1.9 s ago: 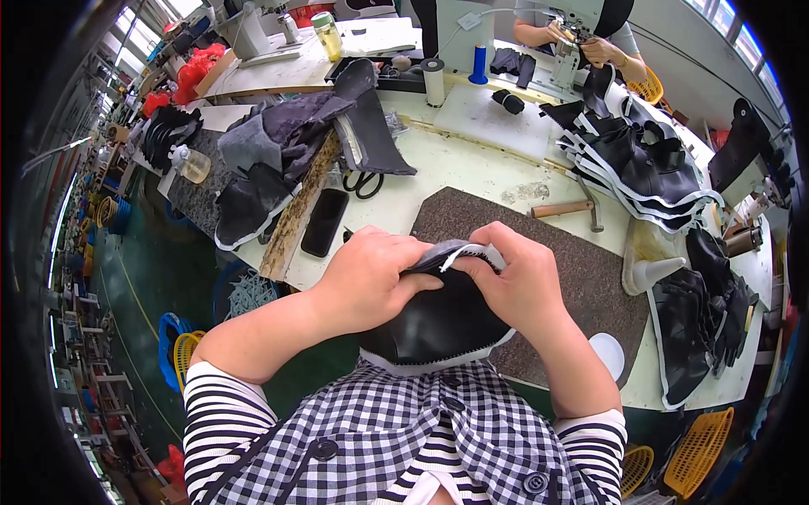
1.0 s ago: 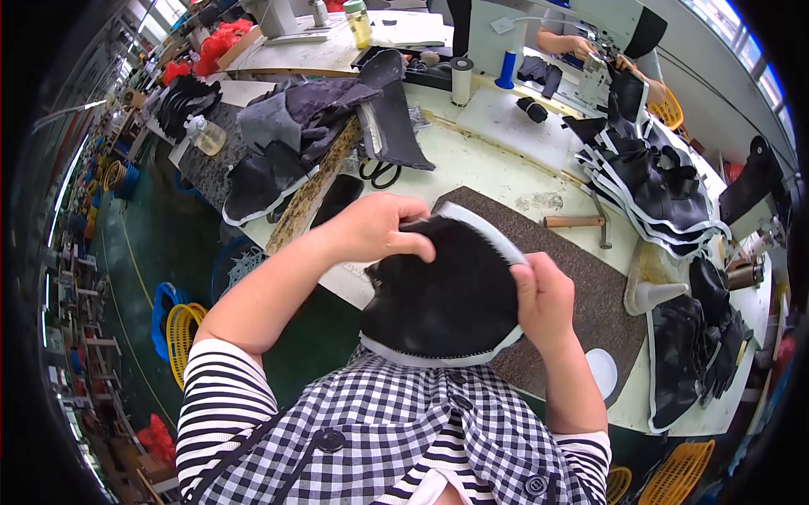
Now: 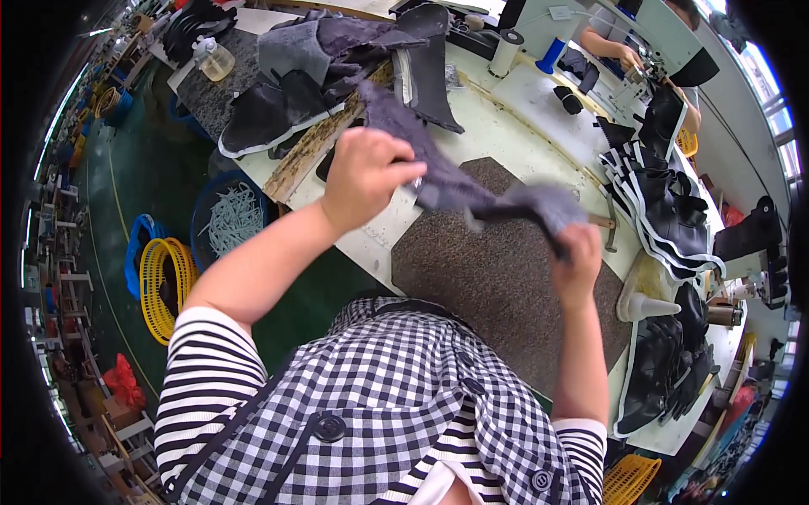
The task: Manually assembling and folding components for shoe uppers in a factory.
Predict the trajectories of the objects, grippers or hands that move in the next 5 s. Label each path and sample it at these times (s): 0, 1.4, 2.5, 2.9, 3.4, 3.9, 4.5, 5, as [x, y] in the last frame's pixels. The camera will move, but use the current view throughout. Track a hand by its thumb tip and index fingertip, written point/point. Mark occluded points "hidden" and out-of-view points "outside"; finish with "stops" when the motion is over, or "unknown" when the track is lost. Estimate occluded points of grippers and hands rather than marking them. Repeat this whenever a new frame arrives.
black shoe upper with grey fleece lining: [468, 196] [464, 261] [465, 275] [472, 272] [478, 280] [469, 277] [467, 285] [479, 283]
left hand: [404, 193]/[418, 182] [422, 252]/[423, 238] [411, 244]/[415, 240] [415, 252]/[404, 219] [458, 273]/[477, 238] [454, 266]/[458, 239] [464, 274]/[494, 260] [496, 264]/[507, 259]
right hand: [545, 245]/[553, 237] [441, 221]/[442, 208] [451, 245]/[461, 226] [465, 236]/[473, 222] [502, 279]/[521, 247] [509, 271]/[516, 267] [503, 267]/[516, 253] [506, 324]/[507, 311]

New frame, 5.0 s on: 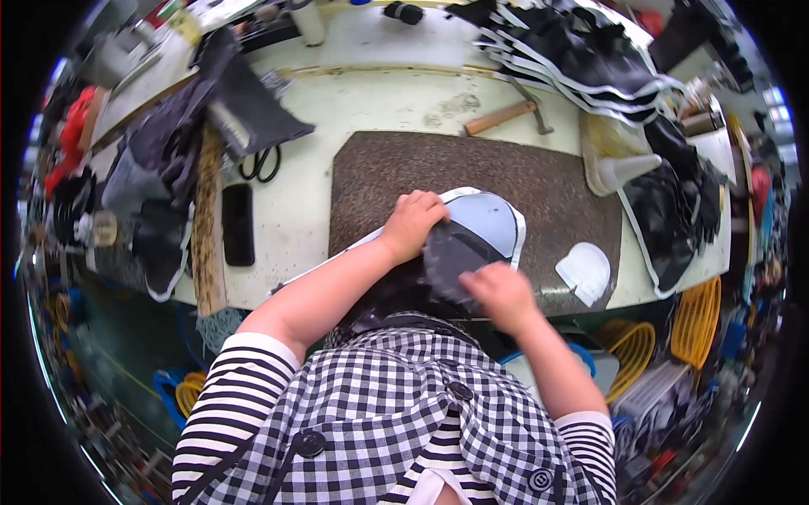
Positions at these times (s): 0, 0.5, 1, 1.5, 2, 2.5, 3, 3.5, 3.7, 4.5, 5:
black shoe upper with grey fleece lining: [427, 263] [443, 257] [439, 263] [431, 266] [433, 253] [438, 265] [457, 272] [446, 269] [436, 261] [430, 253] [422, 273]
left hand: [435, 230]/[441, 219] [440, 225]/[446, 203] [446, 237]/[474, 220] [474, 265]/[503, 251] [464, 191]/[470, 155] [424, 241]/[429, 227] [496, 239]/[494, 230] [469, 244]/[489, 218] [409, 258]/[429, 227] [405, 281]/[421, 257] [393, 249]/[421, 234]
right hand: [478, 286]/[470, 275] [500, 252]/[512, 239] [495, 257]/[510, 244] [495, 279]/[503, 279] [491, 277]/[502, 281] [506, 258]/[518, 234] [501, 255]/[505, 236] [509, 213]/[511, 209] [512, 211]/[516, 207] [473, 275]/[482, 260] [446, 221]/[441, 206]

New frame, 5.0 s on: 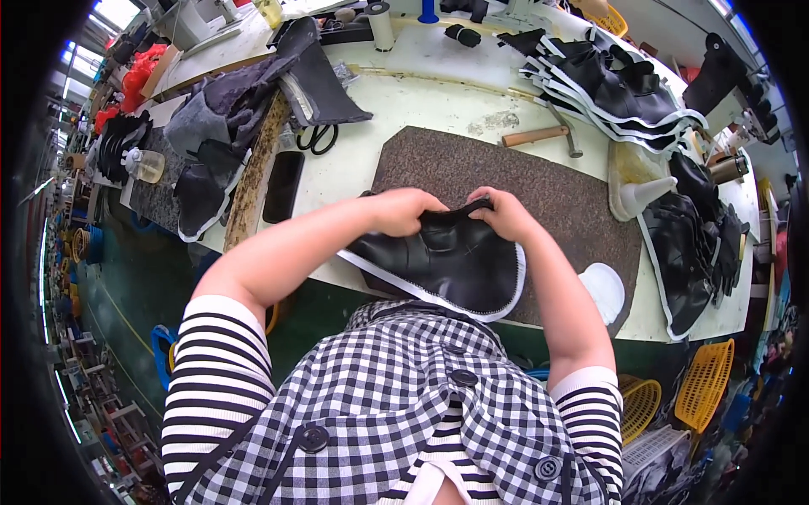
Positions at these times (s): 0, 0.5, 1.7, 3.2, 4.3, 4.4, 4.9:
black shoe upper with grey fleece lining: [442, 259] [432, 224] [437, 244] [470, 253] [653, 294] [724, 284] [656, 297]
left hand: [420, 227]/[447, 219] [451, 200]/[437, 195] [421, 239]/[430, 221] [460, 219]/[457, 200] [535, 256]/[545, 247] [595, 285]/[613, 277] [513, 245]/[531, 243]
right hand: [473, 216]/[470, 202] [464, 202]/[466, 177] [471, 222]/[477, 190] [473, 236]/[485, 202] [556, 265]/[567, 245] [608, 285]/[618, 265] [691, 306]/[700, 311]

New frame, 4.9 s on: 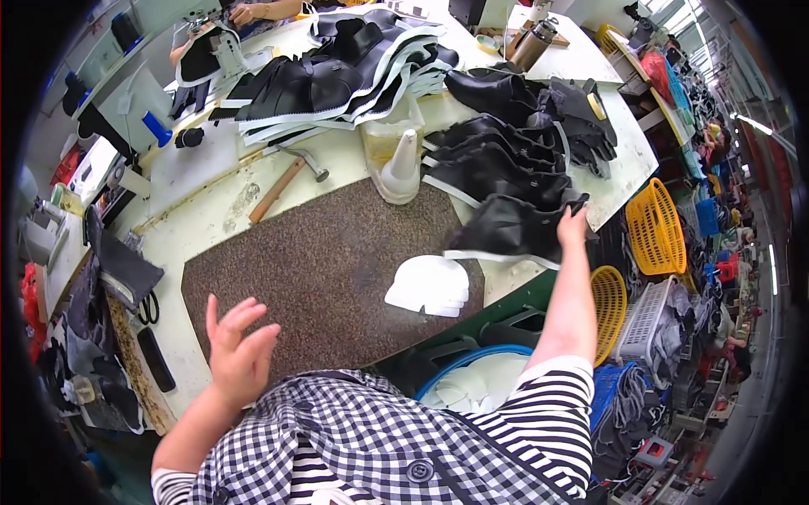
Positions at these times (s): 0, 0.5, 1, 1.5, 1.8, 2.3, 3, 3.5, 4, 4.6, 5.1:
black shoe upper with grey fleece lining: [516, 230] [519, 234] [521, 193] [509, 181] [510, 185] [514, 193] stops
black shoe upper with white trim: [120, 398] [120, 398] [120, 398] [120, 398] [120, 398] [120, 398] [114, 425] [207, 319] [240, 322] [252, 312] [252, 312]
left hand: [267, 342]/[273, 334] [279, 341]/[282, 335] [281, 337]/[283, 332] [281, 340]/[284, 334] [280, 341]/[282, 335] [262, 356]/[262, 349] [107, 394]/[114, 394] [261, 387]/[260, 381] [281, 361]/[282, 335] [257, 331]/[269, 312] [310, 334]/[321, 322]
right hand: [568, 205]/[583, 201] [496, 207]/[504, 197] [494, 148]/[495, 140] [475, 186]/[484, 160] [443, 193]/[452, 165] [411, 228]/[413, 217] [299, 333]/[296, 333] [264, 341]/[265, 306] [413, 344]/[411, 334] [421, 413]/[431, 408] [446, 418]/[440, 415]

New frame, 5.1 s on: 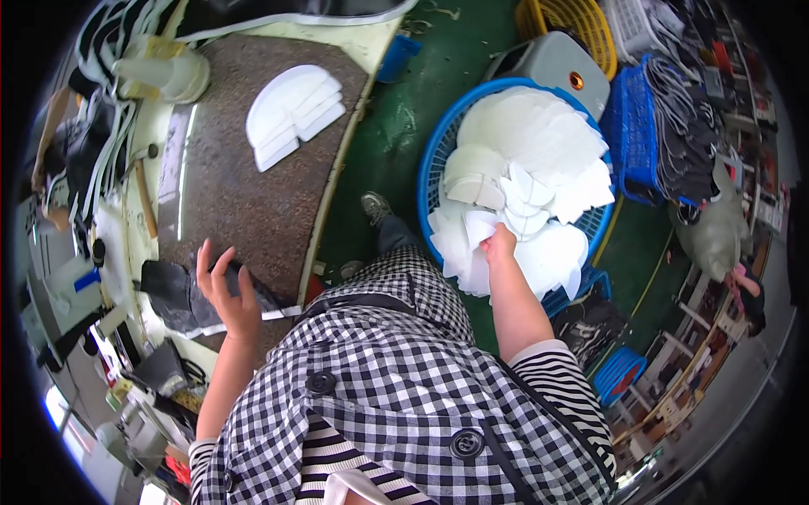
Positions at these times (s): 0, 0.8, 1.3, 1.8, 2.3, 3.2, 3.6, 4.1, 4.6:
black shoe upper with white trim: [202, 298] [202, 298] [202, 298] [202, 298] [202, 298] [188, 319] [194, 297] [194, 306] [185, 327]
white crescent toe stiffener: [480, 227] [504, 245] [500, 249] [608, 307] [482, 229] [231, 258] [188, 201] [200, 250] [243, 322]
left hand: [244, 270]/[234, 252] [480, 241]/[473, 237] [489, 262]/[481, 257] [470, 233]/[461, 226] [438, 225]/[444, 204] [225, 328]/[206, 327] [233, 304]/[225, 300] [280, 324]/[249, 311] [237, 337]/[230, 333]
right hand: [493, 222]/[486, 223] [507, 248]/[497, 243] [504, 259]/[493, 253] [601, 329]/[597, 326] [466, 250]/[475, 214] [237, 257]/[233, 250] [196, 214]/[195, 202] [208, 253]/[207, 242] [247, 315]/[240, 302]

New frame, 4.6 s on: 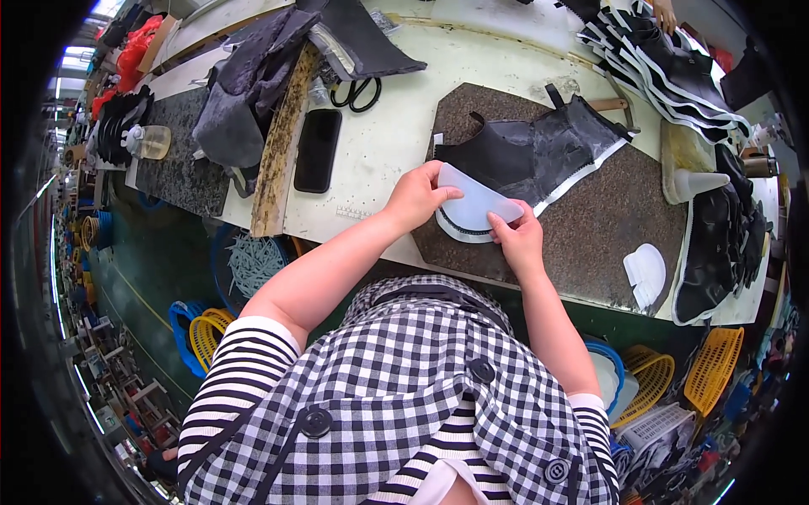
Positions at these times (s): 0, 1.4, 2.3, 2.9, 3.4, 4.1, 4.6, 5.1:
black shoe upper with white trim: [531, 162] [531, 162] [531, 162] [531, 162] [531, 162] [526, 162] [514, 163] [512, 161]
white crescent toe stiffener: [477, 205] [470, 201] [470, 207] [466, 209] [470, 208] [473, 212] [450, 198] [452, 107]
stack of white notched heel stiffeners: [645, 274] [645, 274] [645, 274] [645, 274] [645, 274] [645, 274] [645, 274] [618, 257]
left hand: [457, 193]/[453, 178] [474, 262]/[479, 204] [444, 191]/[434, 188] [441, 194]/[433, 182] [466, 273]/[487, 220] [443, 216]/[453, 196] [417, 180]/[416, 156] [592, 216]/[601, 193]
right hand: [491, 215]/[498, 203] [487, 222]/[499, 199] [486, 221]/[497, 200] [483, 221]/[494, 200] [531, 214]/[525, 203] [518, 218]/[529, 215] [541, 234]/[539, 227] [636, 257]/[642, 250]

